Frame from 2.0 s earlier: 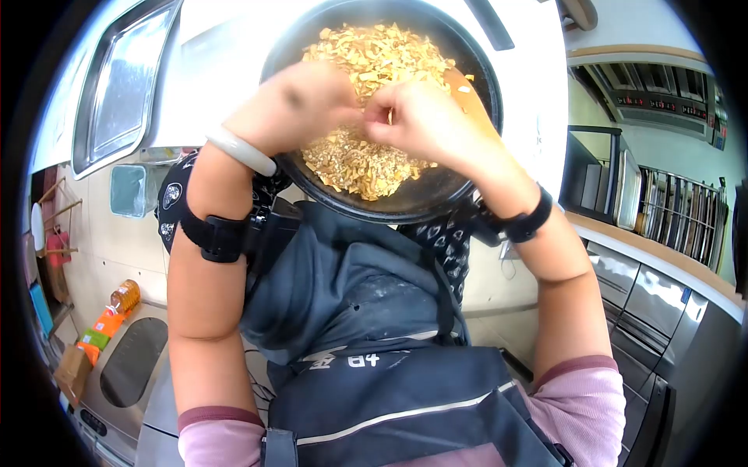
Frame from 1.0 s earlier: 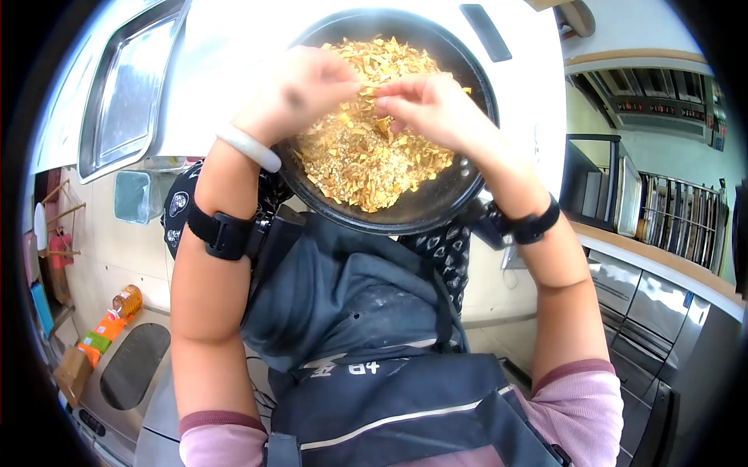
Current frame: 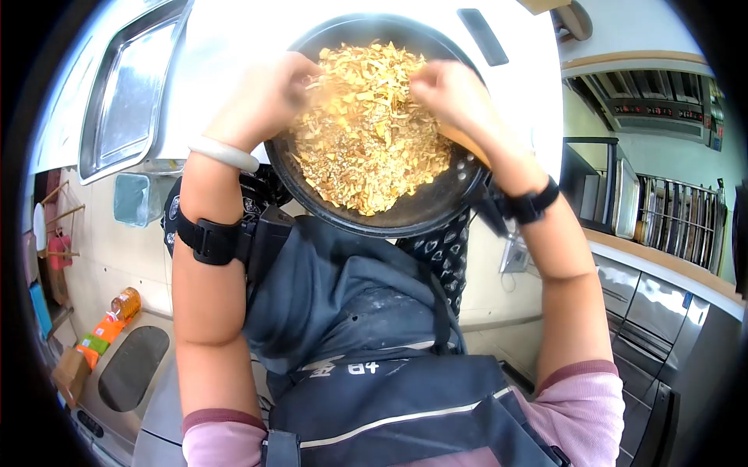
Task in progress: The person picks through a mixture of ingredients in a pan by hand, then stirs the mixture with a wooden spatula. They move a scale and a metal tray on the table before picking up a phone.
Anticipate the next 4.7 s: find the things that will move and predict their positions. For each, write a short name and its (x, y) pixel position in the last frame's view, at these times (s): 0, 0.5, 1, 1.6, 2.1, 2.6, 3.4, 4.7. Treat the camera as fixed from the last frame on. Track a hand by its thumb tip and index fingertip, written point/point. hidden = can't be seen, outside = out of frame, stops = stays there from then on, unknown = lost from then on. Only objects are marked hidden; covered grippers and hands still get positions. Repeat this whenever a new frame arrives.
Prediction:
wooden spatula: (470, 144) (470, 144) (493, 156) (510, 136) (495, 143) (448, 158) (443, 152) (420, 185)
golden oat and nut mixture: (368, 128) (366, 126) (389, 139) (405, 140) (379, 123) stops
left hand: (296, 77)/(308, 65) (317, 90)/(309, 73) (413, 166)/(411, 130) (341, 126)/(321, 81) (319, 116)/(293, 83) (314, 114)/(288, 82) (299, 127)/(294, 90) (329, 115)/(317, 89)
right hand: (413, 83)/(414, 78) (372, 151)/(356, 118) (506, 182)/(518, 159) (564, 189)/(565, 179) (540, 161)/(531, 161) (467, 170)/(458, 167) (538, 191)/(525, 170) (469, 204)/(455, 215)

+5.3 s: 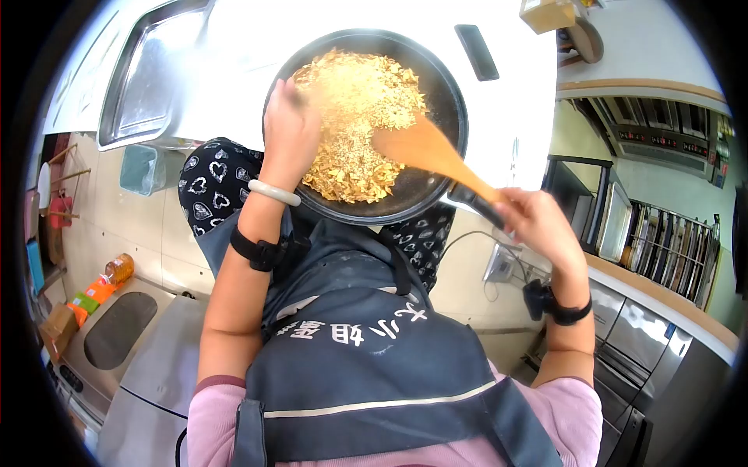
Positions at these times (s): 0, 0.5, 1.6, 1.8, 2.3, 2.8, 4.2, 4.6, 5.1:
wooden spatula: (450, 163) (456, 117) (431, 77) (410, 100) (473, 139) (431, 175) (439, 138) (448, 126) (429, 134)
left hand: (312, 100)/(291, 77) (318, 84)/(295, 70) (323, 99)/(313, 96) (313, 86)/(318, 85) (352, 143)/(322, 109) (337, 122)/(334, 110) (368, 100)/(359, 88) (318, 125)/(333, 110) (333, 138)/(341, 127)
right hand: (497, 205)/(492, 202) (493, 138)/(498, 140) (488, 101)/(486, 91) (475, 123)/(469, 113) (534, 176)/(529, 163) (456, 193)/(451, 192) (489, 178)/(491, 164) (501, 181)/(503, 165) (517, 141)/(527, 140)

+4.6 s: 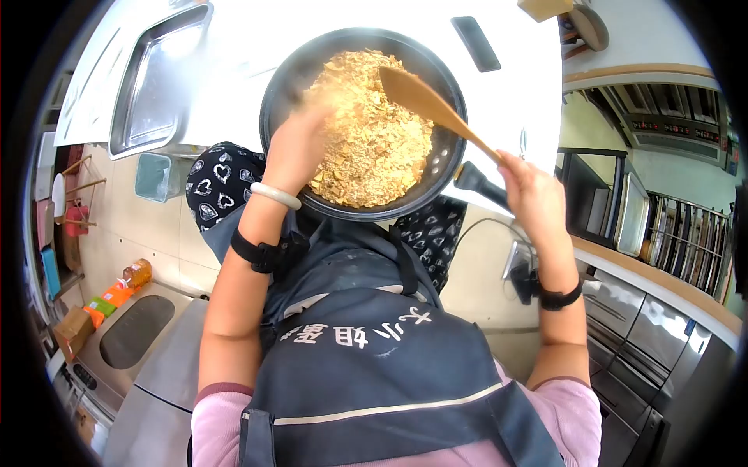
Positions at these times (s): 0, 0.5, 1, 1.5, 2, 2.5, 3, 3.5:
wooden spatula: (446, 117) (429, 126) stops
small clear plastic bag: hidden hidden hidden (513, 117) (486, 112) (483, 108) (479, 103) (470, 92)
left hand: (313, 123)/(327, 107) (327, 134)/(335, 124) (225, 103)/(222, 80) (216, 44)/(207, 54) (223, 62)/(222, 66) (212, 81)/(205, 77) (133, 142)/(125, 159) (131, 153)/(124, 168)
right hand: (502, 168)/(503, 151) (519, 128)/(530, 127) (478, 141)/(489, 126) (520, 113)/(520, 108) (490, 102)/(490, 93) (449, 37)/(453, 31) (412, 36)/(415, 28) (487, 104)/(490, 95)

